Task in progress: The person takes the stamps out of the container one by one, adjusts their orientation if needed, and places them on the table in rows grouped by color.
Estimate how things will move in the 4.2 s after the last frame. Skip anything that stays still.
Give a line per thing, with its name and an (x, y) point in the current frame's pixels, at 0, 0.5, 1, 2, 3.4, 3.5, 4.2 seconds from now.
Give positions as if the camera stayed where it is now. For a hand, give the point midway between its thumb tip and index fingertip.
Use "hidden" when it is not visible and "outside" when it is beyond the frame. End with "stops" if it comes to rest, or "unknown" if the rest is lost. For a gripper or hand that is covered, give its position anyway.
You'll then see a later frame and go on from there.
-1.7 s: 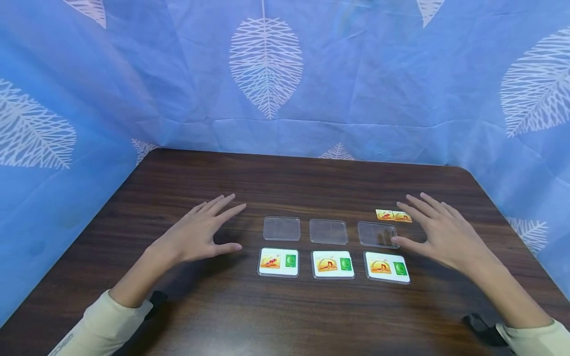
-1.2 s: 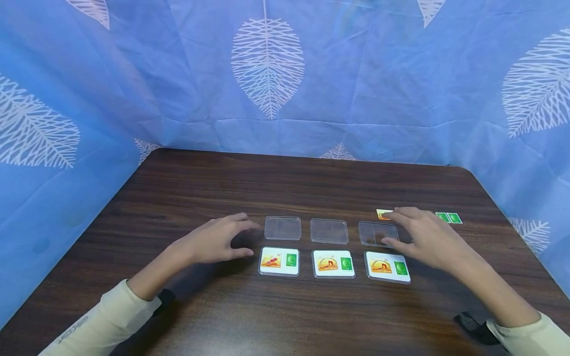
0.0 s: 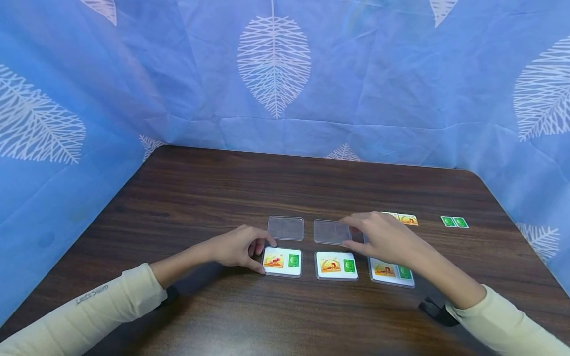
right hand: (347, 235) (320, 244) (299, 249) (283, 259) (284, 258) stops

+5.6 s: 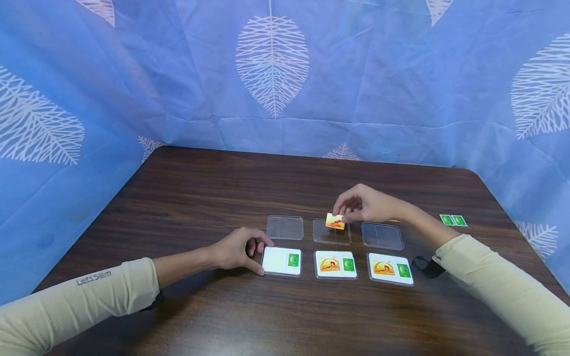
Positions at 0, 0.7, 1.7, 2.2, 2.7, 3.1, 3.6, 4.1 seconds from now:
orange and yellow stamp: (335, 222) (356, 213) (365, 213) (368, 213) stops
right hand: (344, 219) (365, 208) (375, 210) (376, 208) (378, 209) (379, 210) (376, 215) (379, 215)

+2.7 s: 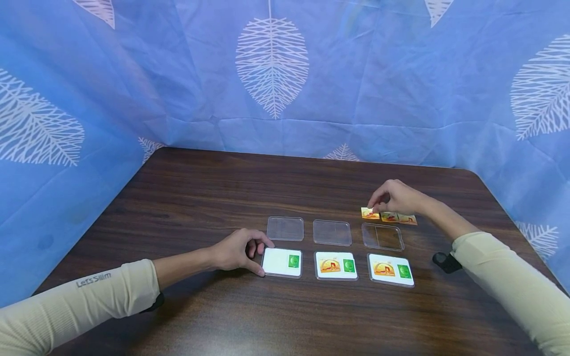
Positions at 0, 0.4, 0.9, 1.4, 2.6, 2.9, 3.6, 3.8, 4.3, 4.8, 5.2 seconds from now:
right hand: (378, 210) (379, 211) (377, 216) (379, 216) (323, 235) (314, 245) (300, 260) stops

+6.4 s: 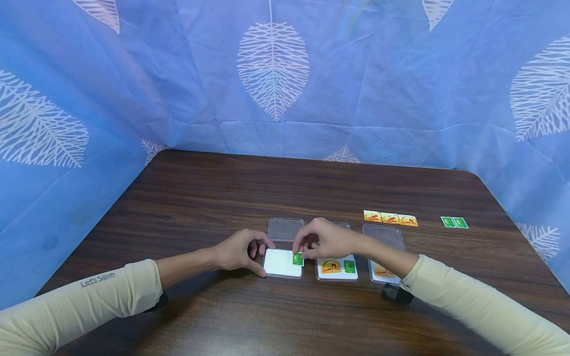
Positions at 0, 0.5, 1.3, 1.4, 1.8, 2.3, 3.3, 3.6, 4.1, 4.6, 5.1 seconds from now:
small green stamp: (297, 258) (309, 252) (330, 242) (332, 239) (352, 227) (385, 220) (448, 215) (465, 219) (474, 222) stops
right hand: (304, 256) (315, 248) (338, 240) (340, 240) (360, 230) (392, 222) (455, 217) (469, 220) (481, 223) stops

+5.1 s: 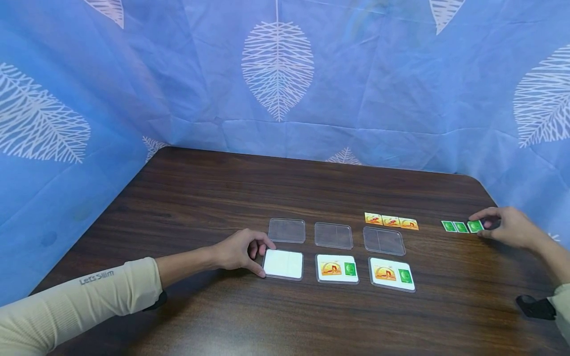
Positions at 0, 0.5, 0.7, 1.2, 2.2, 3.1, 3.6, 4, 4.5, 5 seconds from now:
left hand: (276, 264) (276, 263) (276, 264) (276, 264) (299, 253) (329, 270) stops
right hand: (483, 226) (483, 227) (483, 226) (483, 228) (454, 222) (389, 246) (373, 251) (355, 258) (339, 264) (335, 263)

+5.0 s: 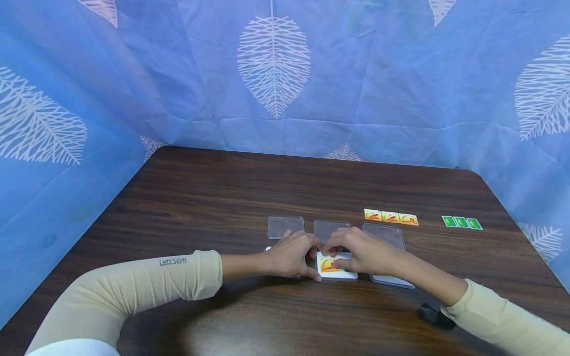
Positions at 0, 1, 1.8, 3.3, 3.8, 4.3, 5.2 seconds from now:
orange and yellow stamp: (330, 265) (332, 265) (331, 263) (354, 225) (357, 213) stops
right hand: (334, 260) (336, 263) (338, 260) (363, 223) (367, 211) (366, 206) (363, 208)

